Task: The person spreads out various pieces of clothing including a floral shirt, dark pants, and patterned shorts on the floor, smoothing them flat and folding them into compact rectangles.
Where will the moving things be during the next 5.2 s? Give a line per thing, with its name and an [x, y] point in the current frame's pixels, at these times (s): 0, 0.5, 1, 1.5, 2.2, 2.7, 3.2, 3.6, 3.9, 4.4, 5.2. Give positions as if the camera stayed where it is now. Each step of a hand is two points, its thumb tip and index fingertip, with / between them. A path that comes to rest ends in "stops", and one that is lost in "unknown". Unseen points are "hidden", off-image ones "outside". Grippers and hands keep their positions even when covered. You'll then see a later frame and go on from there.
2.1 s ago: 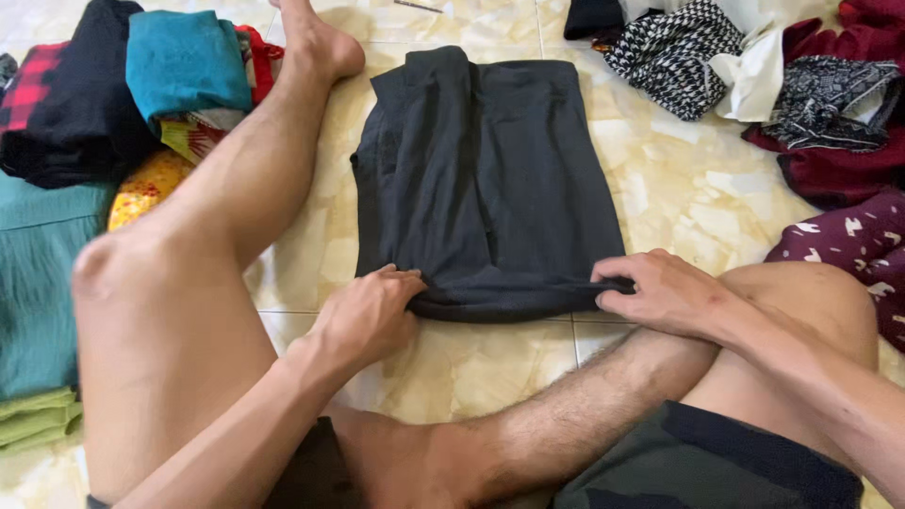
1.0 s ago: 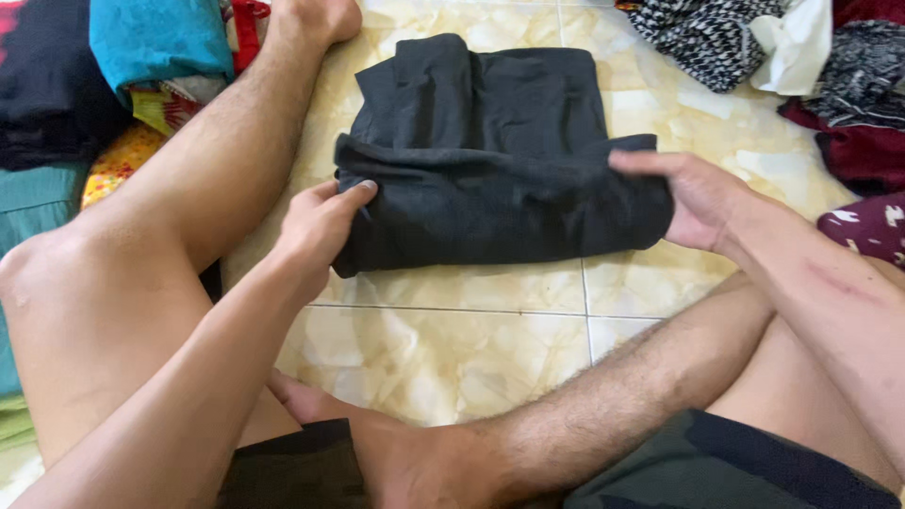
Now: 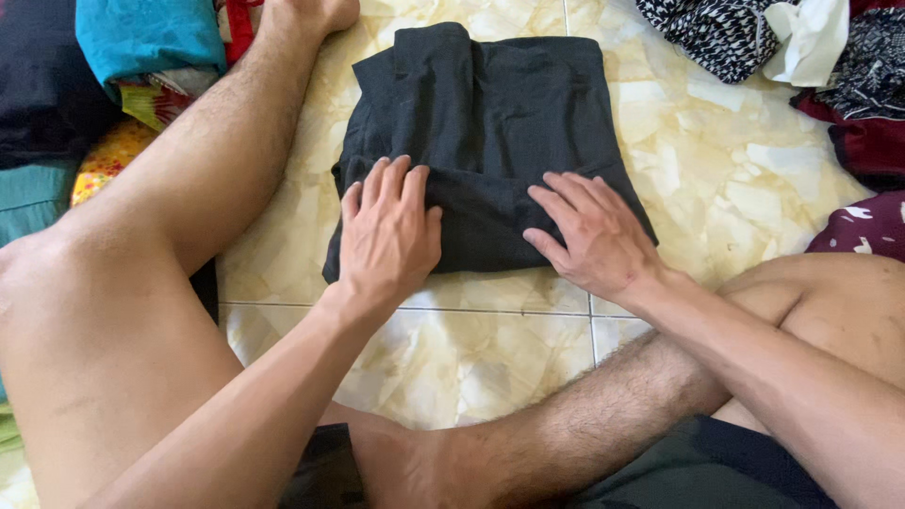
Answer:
dark gray garment: [484, 158] [479, 163] [475, 168] [483, 177] [485, 209] [492, 201] [491, 205] [491, 202] [491, 202] [491, 202] [486, 235]
left hand: [433, 212]/[420, 166] [430, 244]/[435, 185] [455, 288]/[428, 213] [391, 296]/[418, 244] [349, 185]/[354, 207] [349, 181]/[348, 187] [362, 189]/[322, 184] [494, 242]/[483, 190] [479, 229]/[440, 181] [399, 271]/[383, 209] [358, 190]/[351, 183]
right hand: [534, 224]/[539, 184] [588, 188]/[586, 172] [540, 208]/[556, 154] [605, 274]/[567, 241] [599, 211]/[600, 211] [615, 191]/[627, 194] [621, 198]/[650, 184] [502, 235]/[514, 190] [504, 232]/[534, 184] [591, 262]/[607, 194] [618, 193]/[625, 183]

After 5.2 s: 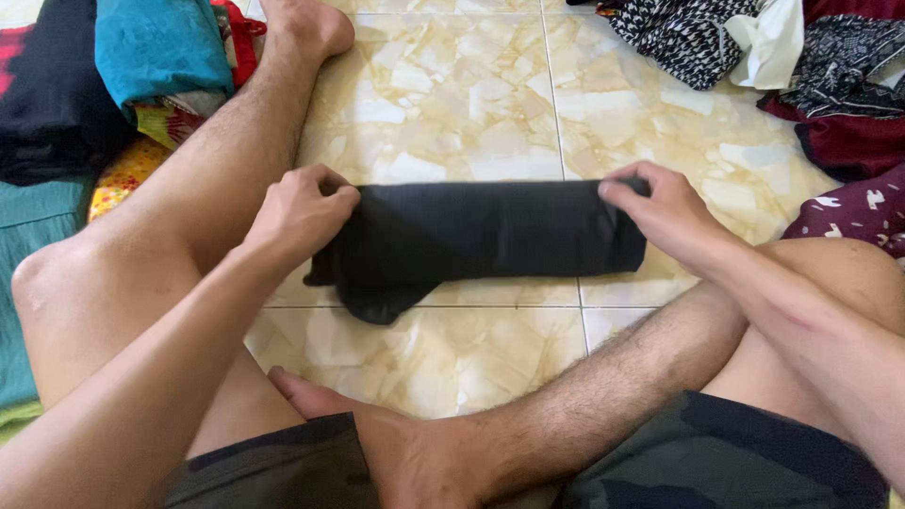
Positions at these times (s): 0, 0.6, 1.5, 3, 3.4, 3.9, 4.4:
dark gray garment: [478, 233] [477, 221] [472, 215] [476, 230] [455, 241] [471, 240] [409, 175]
left hand: [358, 193]/[351, 188] [473, 219]/[454, 176] [356, 185]/[408, 217] [433, 211]/[389, 186] [385, 233]/[312, 220] [398, 242]/[353, 258] [322, 162]/[326, 185]
right hand: [598, 189]/[606, 181] [481, 227]/[493, 186] [497, 252]/[495, 200] [534, 223]/[566, 185] [561, 224]/[603, 216] [554, 233]/[570, 264] [411, 121]/[482, 127]

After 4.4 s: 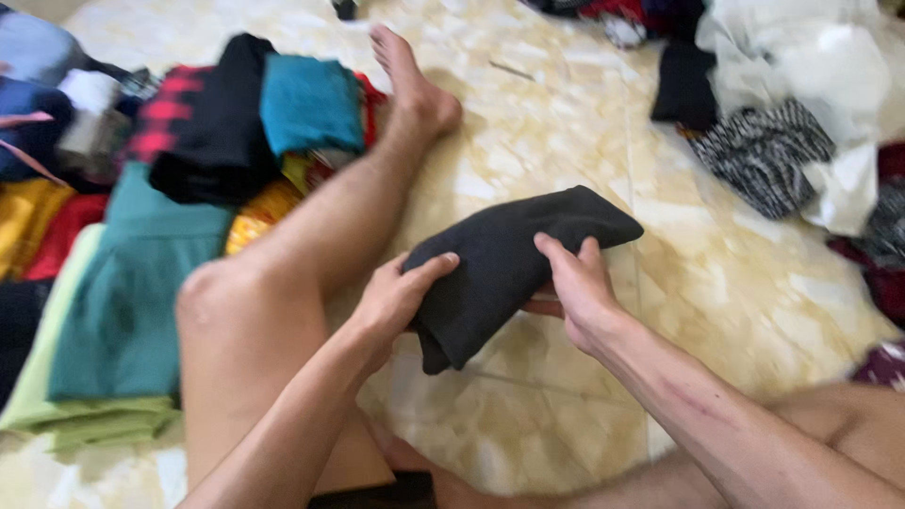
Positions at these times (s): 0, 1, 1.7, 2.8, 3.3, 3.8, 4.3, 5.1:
dark gray garment: [502, 262] [225, 118] [225, 118] [225, 118] [225, 118] hidden hidden hidden
maroon pants with white llama print: [882, 365] hidden outside [744, 297] [662, 307] [666, 288] [580, 289] [577, 302]
left hand: [468, 259]/[449, 269] [324, 196]/[261, 162] [801, 321]/[769, 285] [517, 295]/[511, 312] [556, 341]/[557, 322] [533, 235]/[515, 200] [552, 359]/[546, 306] [683, 450]/[679, 421]
right hand: [536, 232]/[585, 240] [327, 185]/[351, 173] [850, 311]/[902, 327] [665, 315]/[671, 303] [608, 373]/[630, 325] [641, 358]/[654, 334] [735, 381]/[766, 357] [724, 390]/[726, 391]

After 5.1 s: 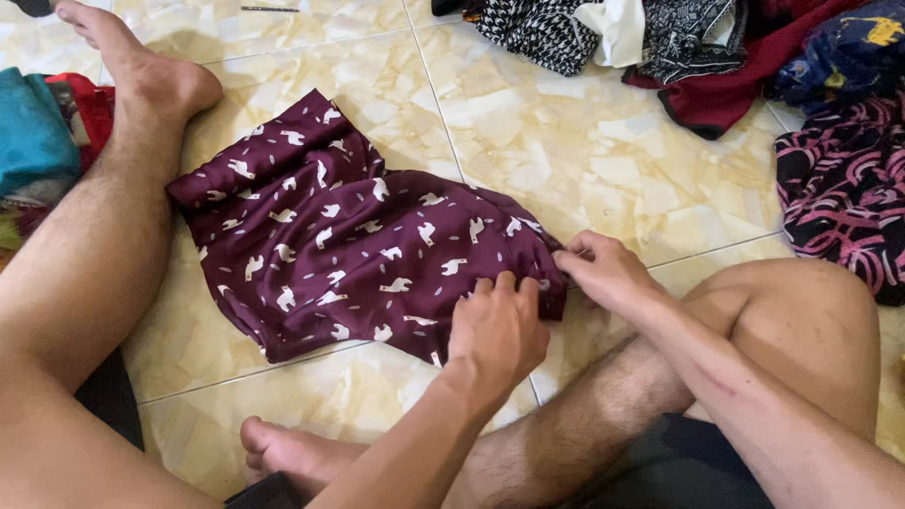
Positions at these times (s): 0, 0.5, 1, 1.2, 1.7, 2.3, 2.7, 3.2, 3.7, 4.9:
maroon pants with white llama print: [371, 243] [369, 248] [377, 246] [389, 244] [399, 255] [395, 231] [396, 242] [354, 246] [353, 250] [332, 269]
left hand: [533, 331]/[525, 307] [545, 287]/[527, 264] [491, 274]/[495, 254] [426, 231]/[436, 189] [367, 209]/[378, 198] [451, 200]/[435, 178] [496, 311]/[464, 256] [494, 286]/[482, 265] [427, 281]/[436, 271] [459, 400]/[416, 327]
right hand: [553, 259]/[561, 257] [559, 262]/[552, 264] [556, 265]/[557, 265] [563, 260]/[567, 259] [583, 248]/[594, 240] [585, 235]/[602, 247] [575, 246]/[603, 259] [522, 203]/[513, 228] [477, 244]/[481, 232] [461, 358]/[432, 296]

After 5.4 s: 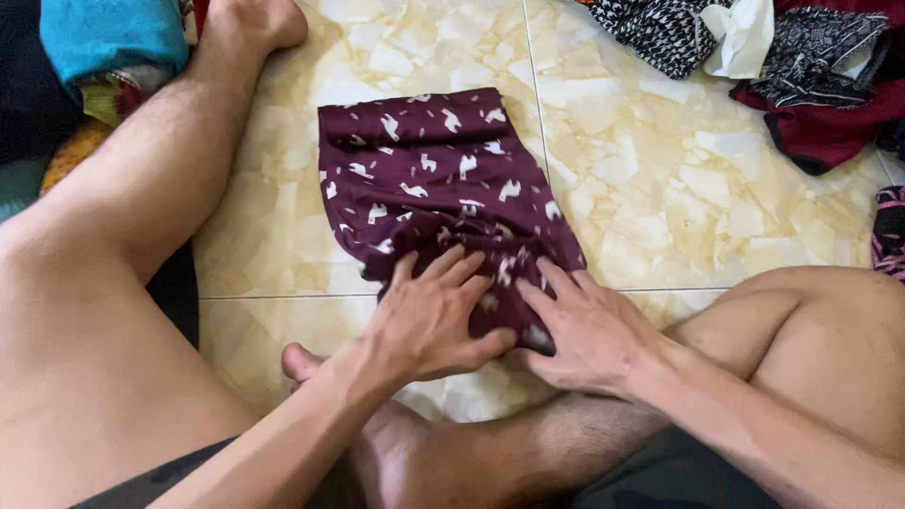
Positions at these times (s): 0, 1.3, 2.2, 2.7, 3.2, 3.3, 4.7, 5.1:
maroon pants with white llama print: [441, 212] [450, 201] [440, 191] [441, 192] [436, 180] [436, 177] [437, 188] [441, 181]
left hand: [501, 342]/[487, 285] [474, 368]/[458, 330] [428, 332]/[438, 327] [406, 299]/[398, 287] [363, 209]/[354, 231] [365, 212]/[351, 222] [385, 339]/[382, 250] [349, 309]/[377, 285]
right hand: [520, 353]/[523, 284] [471, 307]/[479, 252] [528, 339]/[513, 339] [517, 263]/[516, 264] [520, 234]/[518, 245] [501, 234]/[512, 245] [481, 340]/[490, 257] [533, 314]/[495, 275]

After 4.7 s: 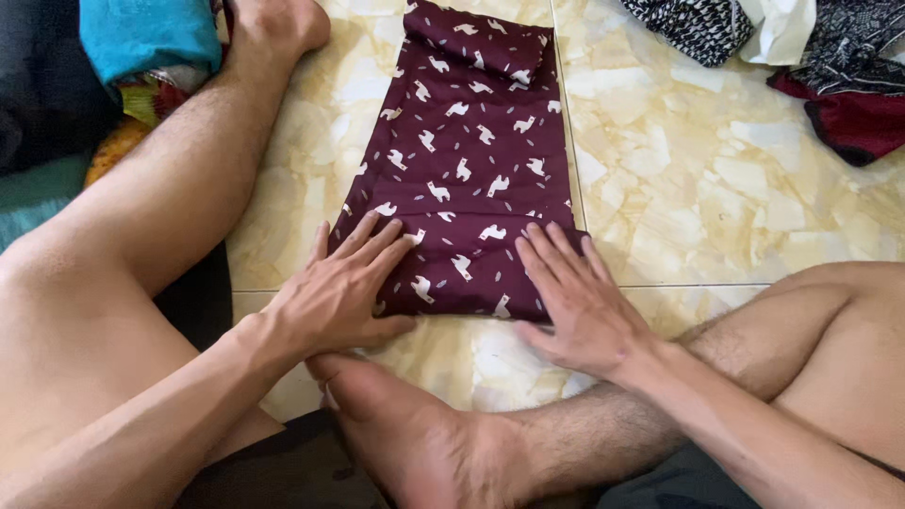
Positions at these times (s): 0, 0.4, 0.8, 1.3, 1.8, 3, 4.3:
left hand: [414, 327]/[410, 239] [379, 297]/[405, 274] [368, 252]/[364, 264] [370, 197]/[357, 212] [459, 234]/[442, 191] [478, 184]/[450, 178] [385, 313]/[399, 230]
right hand: [509, 330]/[518, 247] [563, 304]/[523, 265] [559, 238]/[557, 256] [554, 200]/[564, 223] [490, 223]/[513, 176] [484, 292]/[510, 220] [552, 314]/[541, 250]

